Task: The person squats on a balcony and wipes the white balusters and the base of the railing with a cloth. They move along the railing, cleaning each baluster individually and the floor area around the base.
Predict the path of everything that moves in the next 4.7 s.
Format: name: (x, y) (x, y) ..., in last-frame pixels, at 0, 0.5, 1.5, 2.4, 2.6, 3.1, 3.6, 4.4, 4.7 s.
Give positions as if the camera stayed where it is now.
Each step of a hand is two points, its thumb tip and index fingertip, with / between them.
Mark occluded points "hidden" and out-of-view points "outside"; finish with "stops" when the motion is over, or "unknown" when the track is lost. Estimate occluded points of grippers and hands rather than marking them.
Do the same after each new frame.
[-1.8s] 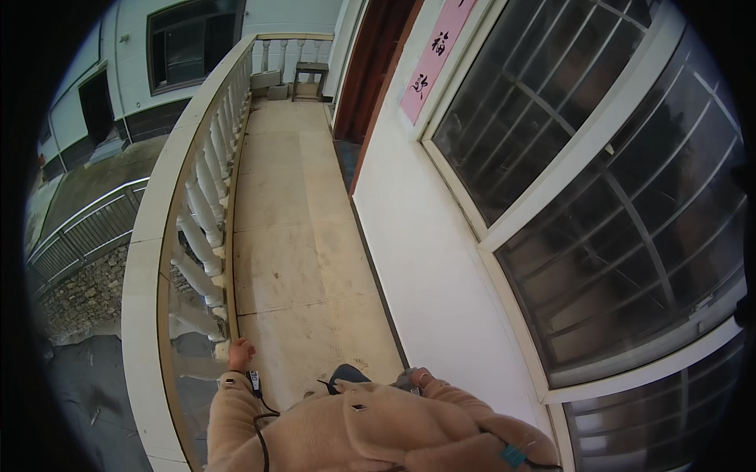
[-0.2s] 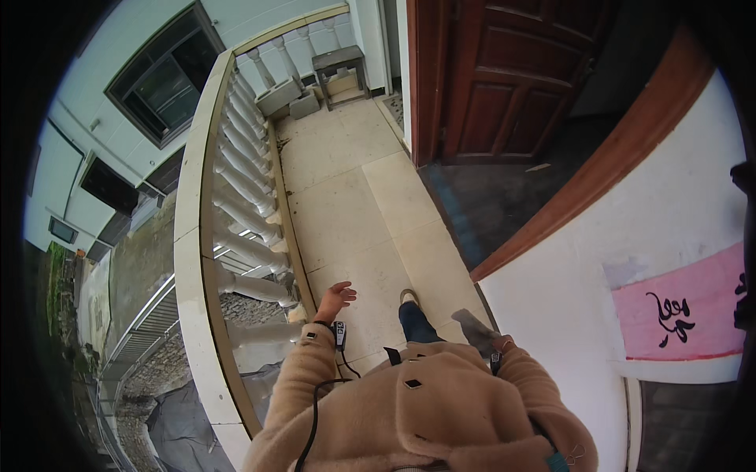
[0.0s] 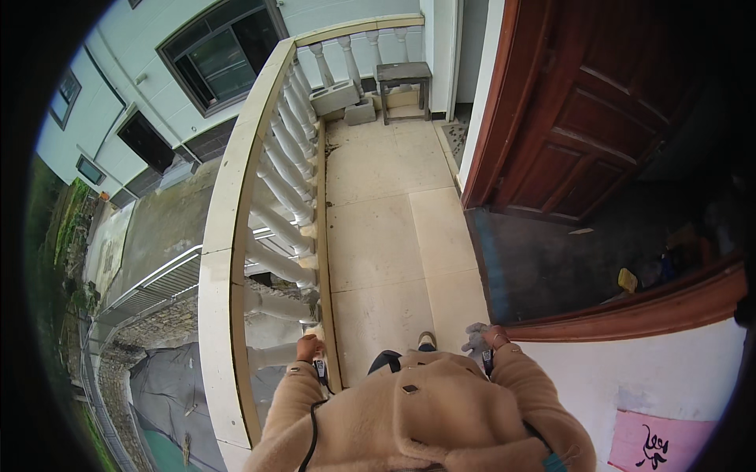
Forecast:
grey cleaning cloth: (476, 340) (437, 247) (385, 101) (335, 108) (339, 107) (347, 104) (352, 101) (360, 97) (387, 73)
dark wooden stool: (404, 74) (404, 74) (404, 74) (404, 74) (404, 74) (404, 81) (407, 97) (431, 117) (421, 77)
left hand: (317, 338)/(318, 335) (300, 286)/(303, 287) (329, 122)/(334, 128) (330, 106)/(336, 109) (337, 101)/(343, 106) (347, 97)/(351, 103) (344, 105)/(348, 110) (352, 92)/(356, 97) (376, 73)/(377, 75)
right hand: (479, 336)/(484, 333) (451, 247)/(459, 252) (376, 108)/(383, 110) (406, 109)/(402, 115) (405, 105)/(398, 109) (407, 105)/(400, 107) (425, 119)/(419, 128) (458, 131)/(463, 132) (396, 91)/(398, 91)

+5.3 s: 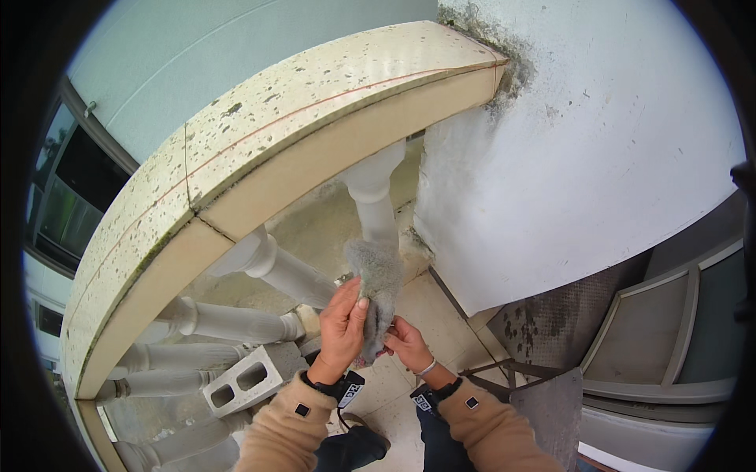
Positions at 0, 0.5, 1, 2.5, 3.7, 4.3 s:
grey cleaning cloth: (374, 289) (398, 293) (373, 154) (382, 236) (376, 193) (380, 235)
left hand: (365, 302)/(367, 284) (364, 301)/(370, 296) (363, 200)/(314, 181) (388, 236)/(373, 211) (354, 206)/(348, 194) (379, 240)/(373, 237)
right hand: (381, 333)/(379, 325) (430, 282)/(428, 272) (407, 150)/(456, 126) (381, 223)/(394, 196) (429, 186)/(433, 159) (381, 237)/(383, 221)

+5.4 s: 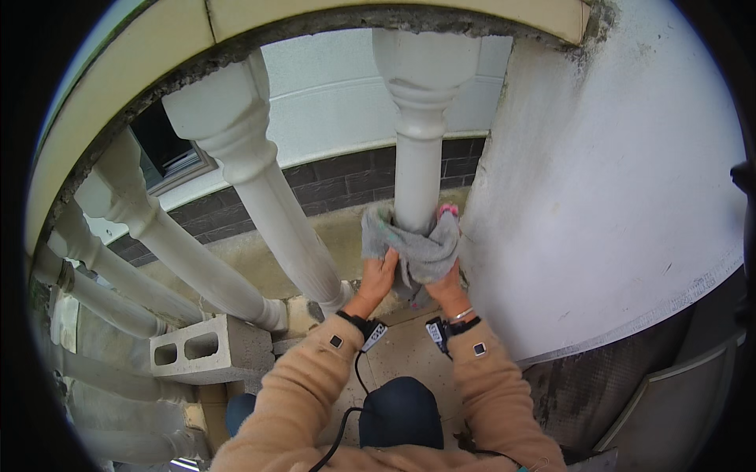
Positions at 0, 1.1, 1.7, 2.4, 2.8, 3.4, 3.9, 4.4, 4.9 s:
grey cleaning cloth: (413, 248) (404, 286) (416, 287) (418, 228) (408, 287) (245, 182) (316, 255) (257, 102) (340, 307)
left hand: (394, 243)/(381, 218) (378, 272)/(383, 273) (401, 286)/(399, 278) (382, 211)/(394, 203) (405, 288)/(402, 275) (181, 221)/(176, 193) (299, 254)/(307, 251) (248, 131)/(251, 124) (340, 310)/(326, 291)
right hand: (407, 249)/(435, 212) (430, 281)/(434, 266) (405, 296)/(420, 281) (434, 225)/(438, 205) (409, 298)/(425, 281) (346, 140)/(354, 107) (319, 269)/(321, 243) (287, 128)/(287, 111) (336, 303)/(336, 278)

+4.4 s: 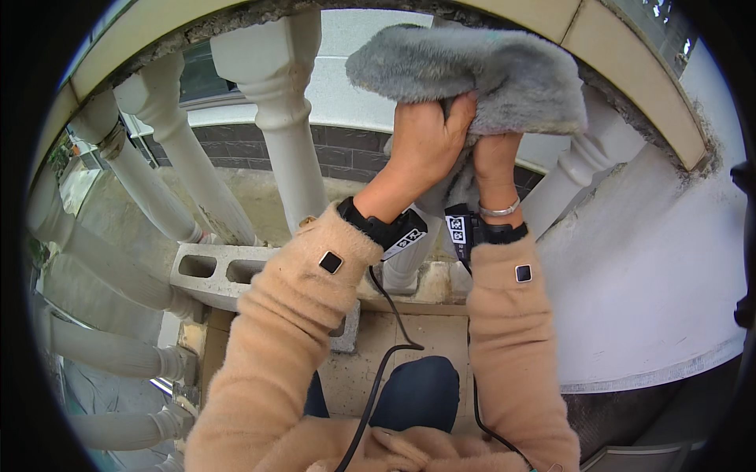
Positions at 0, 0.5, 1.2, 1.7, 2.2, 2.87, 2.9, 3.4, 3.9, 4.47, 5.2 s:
grey cleaning cloth: (470, 77) (400, 282) (398, 276) (387, 275) (395, 293) (399, 283) (402, 272) (388, 244) (403, 296) (421, 154) (429, 260)
left hand: (466, 100)/(454, 92) (398, 284)/(390, 262) (400, 273)/(394, 258) (376, 285)/(373, 276) (382, 297)/(376, 279) (367, 274)/(371, 264) (361, 262)/(367, 251) (373, 250)/(364, 231) (398, 303)/(387, 281) (389, 192)/(331, 151) (393, 248)/(383, 230)
right hand: (484, 115)/(480, 98) (401, 277)/(409, 254) (391, 281)/(404, 259) (393, 290)/(399, 267) (400, 290)/(405, 266) (405, 279)/(406, 268) (412, 264)/(415, 251) (401, 206)/(396, 191) (397, 280)/(399, 270) (426, 164)/(483, 133) (440, 266)/(450, 250)

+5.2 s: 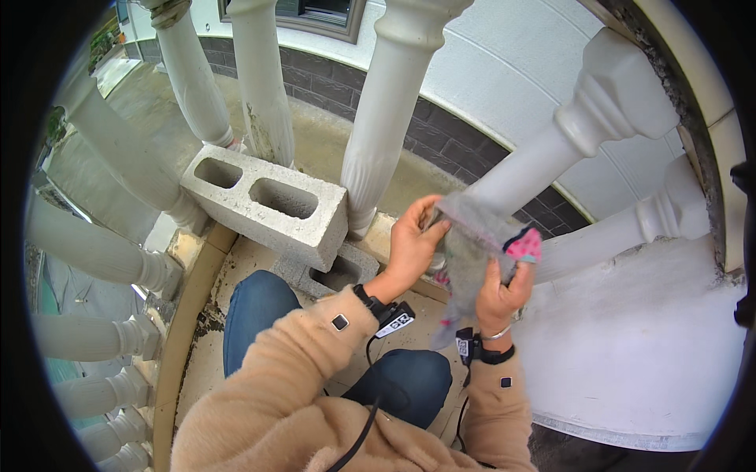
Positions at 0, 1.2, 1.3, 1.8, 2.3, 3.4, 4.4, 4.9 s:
grey cleaning cloth: (478, 250) (448, 49) (429, 90) outside (372, 15) (399, 83) (497, 84) (412, 50)
left hand: (445, 224)/(441, 201) (315, 161)/(319, 140) (313, 160)/(317, 140) (276, 149)/(278, 134) (246, 144)/(248, 129) (267, 142)/(273, 125) (293, 151)/(299, 137) (308, 154)/(316, 143)
right hand: (487, 260)/(503, 248) (433, 49)/(455, 36) (401, 107)/(412, 78) (389, 42)/(392, 20) (370, 22)/(378, 9) (424, 112)/(417, 94) (557, 48)/(528, 25) (564, 39)/(543, 19)

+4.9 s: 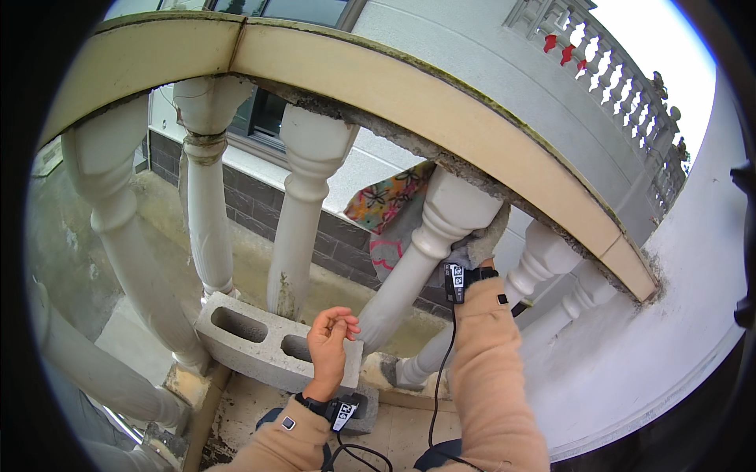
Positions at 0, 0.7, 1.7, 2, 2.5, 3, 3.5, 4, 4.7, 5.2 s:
grey cleaning cloth: (399, 224) (399, 351) (372, 346) (381, 351) (365, 370) (398, 358) (396, 328) (415, 355) (455, 369) (432, 397)
left hand: (342, 318)/(347, 309) (323, 321)/(327, 311) (332, 332)/(335, 325) (317, 328)/(321, 321) (318, 325)/(322, 317) (399, 370)/(384, 344) (420, 331)/(418, 330) (408, 345)/(407, 346) (461, 349)/(457, 351) (459, 351)/(451, 359)
right hand: (508, 207)/(492, 190) (381, 328)/(377, 313) (348, 318)/(342, 318) (361, 330)/(365, 326) (370, 351)/(359, 351) (405, 366)/(405, 353) (464, 372)/(466, 360) (468, 381)/(469, 368) (484, 384)/(490, 369) (471, 392)/(470, 380)

